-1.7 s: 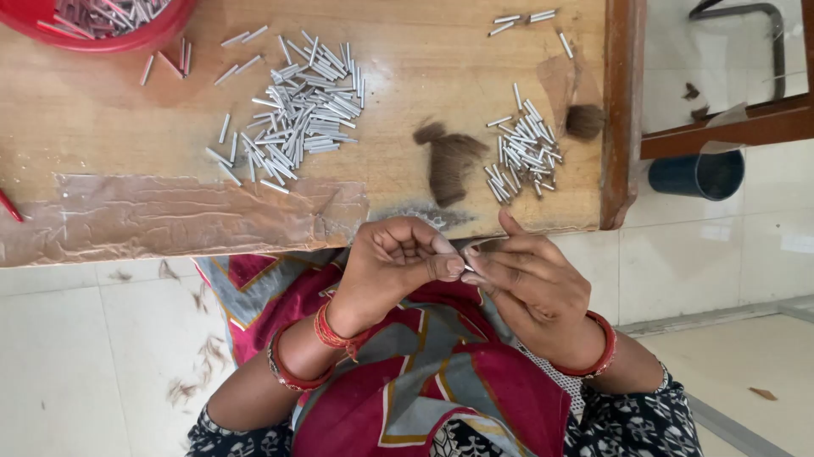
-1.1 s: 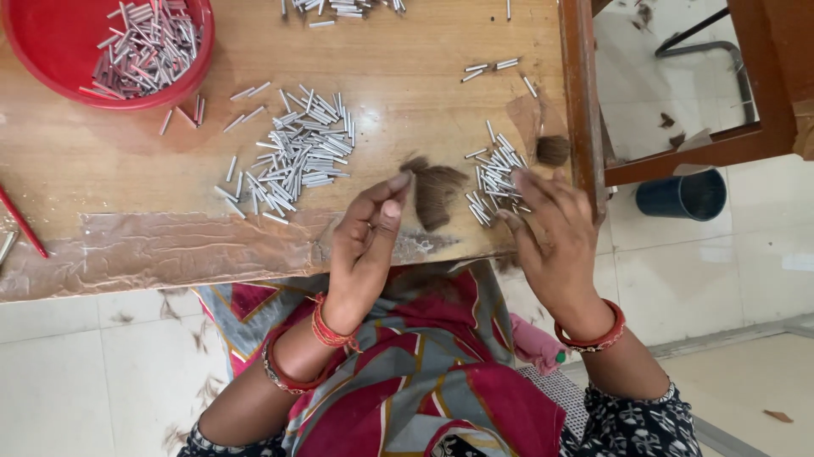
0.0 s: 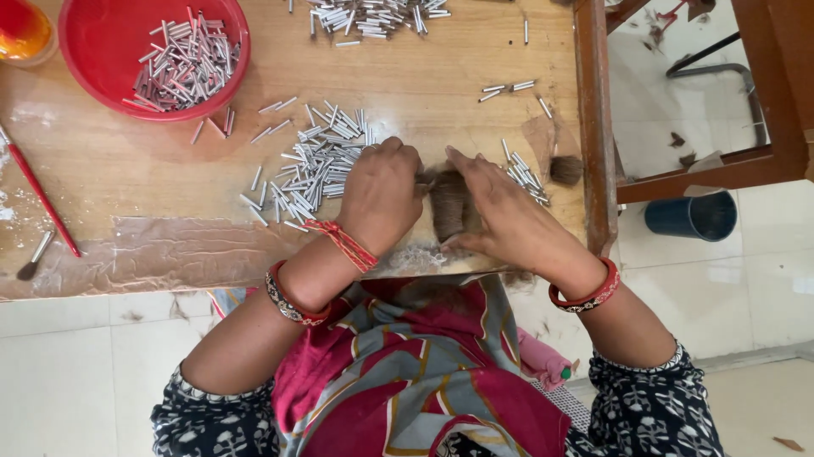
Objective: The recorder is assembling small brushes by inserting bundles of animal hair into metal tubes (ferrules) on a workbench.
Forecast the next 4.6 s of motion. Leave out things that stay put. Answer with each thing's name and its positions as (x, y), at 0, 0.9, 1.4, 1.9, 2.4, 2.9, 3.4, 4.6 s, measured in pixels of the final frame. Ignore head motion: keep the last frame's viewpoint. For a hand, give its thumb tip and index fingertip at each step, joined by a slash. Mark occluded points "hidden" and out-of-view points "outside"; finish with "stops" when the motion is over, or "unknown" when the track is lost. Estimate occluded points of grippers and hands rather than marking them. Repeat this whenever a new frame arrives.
small clump of loose brown hair: (426, 179) (472, 277) (524, 268) (517, 275) hidden hidden hidden hidden
left hand: (411, 189)/(412, 175) (473, 290)/(473, 276) (418, 207)/(412, 173) (437, 224)/(423, 175) (422, 230)/(410, 172) (436, 249)/(427, 189) (429, 211)/(441, 177) (452, 244)/(466, 184)
right hand: (447, 250)/(452, 152) (504, 294)/(494, 276) (542, 292)/(544, 274) (448, 245)/(443, 161) (512, 230)/(494, 161) (521, 250)/(484, 169) (480, 259)/(470, 210) (467, 262)/(466, 256)

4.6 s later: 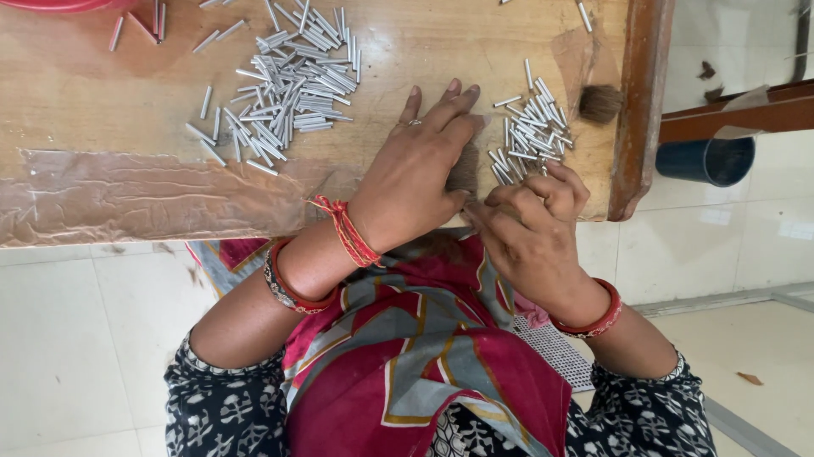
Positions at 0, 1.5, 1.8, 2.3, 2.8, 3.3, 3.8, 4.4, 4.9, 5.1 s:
silver metal ferrule: hidden hidden hidden hidden hidden hidden hidden (463, 234) (475, 256) (472, 253)
thin tuft of brown hair: hidden (467, 228) (471, 224) (489, 223) (486, 225) (489, 219) (487, 224) (488, 222) (488, 247) (484, 247)
left hand: (457, 195)/(480, 122) (448, 245)/(443, 230) (455, 243)/(452, 237) (409, 197)/(412, 191) (334, 129)/(336, 122) (354, 171)/(346, 166) (338, 170)/(340, 162) (455, 235)/(460, 215) (459, 239)/(460, 227) (455, 240)/(456, 228)
right hand: (473, 217)/(473, 211) (468, 247)/(466, 235) (468, 259)/(468, 228) (494, 243)/(477, 229) (493, 242)/(481, 226) (496, 238)/(483, 223) (489, 242)/(479, 229) (487, 242)/(488, 234) (484, 257)/(489, 246) (481, 253)/(484, 242)

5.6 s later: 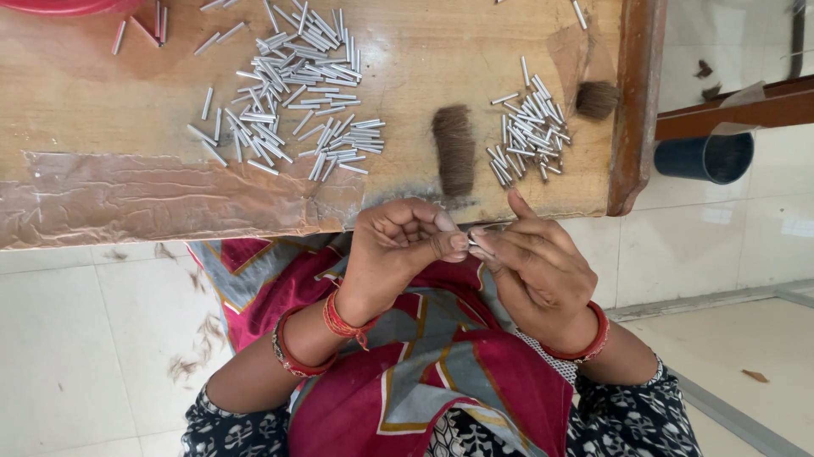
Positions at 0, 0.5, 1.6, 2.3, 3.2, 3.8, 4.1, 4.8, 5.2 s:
thin tuft of brown hair: hidden hidden hidden hidden hidden (459, 229) (473, 224) (483, 226) (488, 227)
left hand: (452, 237)/(450, 224) (458, 248)/(452, 232) (444, 177)/(457, 152) (458, 195)/(475, 137) (468, 187)/(475, 139) (451, 246)/(443, 225) (456, 247)/(448, 241) (346, 175)/(339, 173) (453, 246)/(469, 230)
right hand: (486, 249)/(481, 232) (484, 259)/(478, 238) (511, 229)/(478, 213) (479, 224)/(478, 216) (480, 230)/(474, 212) (472, 246)/(468, 236) (471, 257)/(472, 238) (495, 252)/(478, 237) (491, 253)/(485, 244)

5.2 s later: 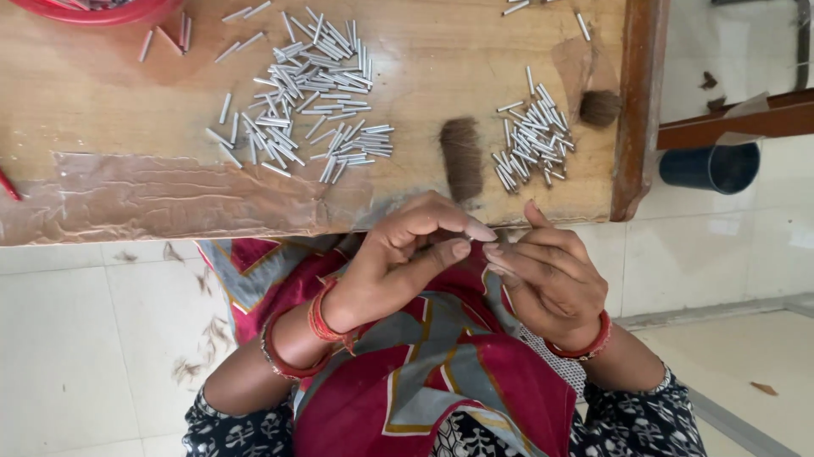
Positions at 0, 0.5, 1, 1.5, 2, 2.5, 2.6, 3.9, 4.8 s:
silver metal ferrule: (469, 239) (488, 265) (478, 247) (482, 255) (483, 257) hidden hidden hidden hidden
thin tuft of brown hair: (499, 234) (498, 260) hidden hidden hidden hidden hidden hidden hidden
left hand: (465, 251)/(481, 236) (472, 254)/(470, 245) (459, 240)/(455, 223) (463, 251)/(458, 238) (468, 254)/(464, 248) (455, 179)/(468, 159) (453, 180)/(468, 162) (467, 193)/(487, 139) (458, 248)/(453, 238)
right hand: (501, 259)/(495, 250) (496, 270)/(500, 260) (491, 253)/(490, 237) (488, 269)/(496, 231) (500, 268)/(489, 245) (513, 232)/(480, 217) (512, 229)/(482, 215) (485, 233)/(484, 219) (484, 250)/(480, 241)

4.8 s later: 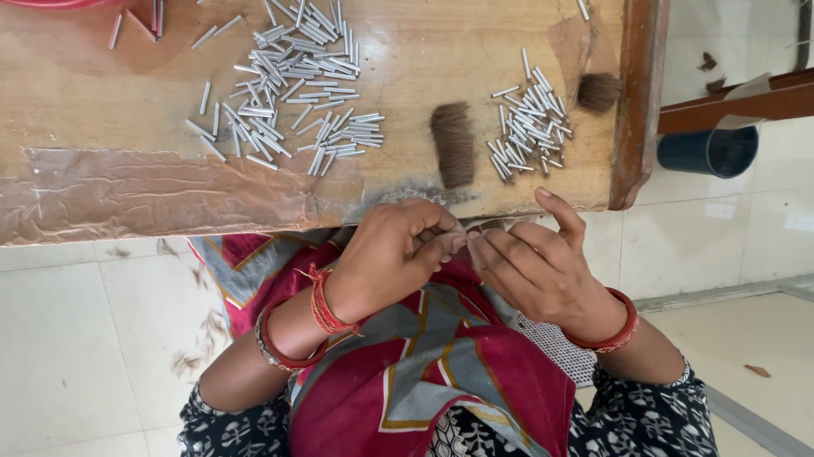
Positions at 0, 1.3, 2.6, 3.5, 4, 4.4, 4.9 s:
silver metal ferrule: hidden (469, 224) (479, 249) hidden hidden hidden hidden
thin tuft of brown hair: (476, 226) (494, 222) hidden hidden hidden hidden hidden
left hand: (453, 245)/(448, 235) (460, 235)/(474, 216) (460, 244)/(456, 232) (449, 170)/(462, 151) (460, 192)/(475, 135) (465, 203)/(479, 139) (465, 183)/(481, 135)
right hand: (479, 247)/(475, 238) (501, 251)/(496, 242) (481, 261)/(491, 220) (505, 226)/(475, 213) (480, 226)/(472, 211) (480, 219)/(476, 211) (482, 228)/(477, 213)

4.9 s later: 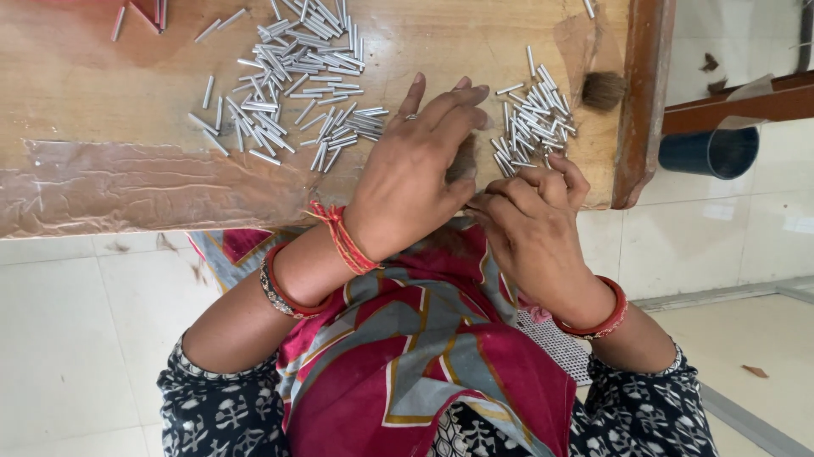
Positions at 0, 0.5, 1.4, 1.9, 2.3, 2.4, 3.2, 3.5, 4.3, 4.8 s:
silver metal ferrule: hidden hidden hidden hidden (468, 233) (477, 247) (472, 227) (475, 234) (480, 214) hidden
thin tuft of brown hair: hidden (465, 209) (480, 219) (484, 223) (489, 222) (489, 239) hidden hidden hidden hidden
left hand: (465, 173)/(481, 123) (427, 211)/(421, 197) (460, 239)/(464, 242) (357, 145)/(367, 133) (460, 232)/(465, 206) (461, 231)/(462, 211) (450, 221)/(448, 206) (456, 230)/(450, 217) (461, 215)/(460, 203) (448, 164)/(456, 148)
right hand: (481, 219)/(477, 203) (472, 226)/(469, 213) (488, 245)/(476, 229) (499, 241)/(486, 224) (499, 244)/(495, 235) (490, 254)/(494, 241) (487, 232)/(484, 215) (476, 243)/(480, 209) (498, 225)/(491, 201) (503, 210)/(471, 190)

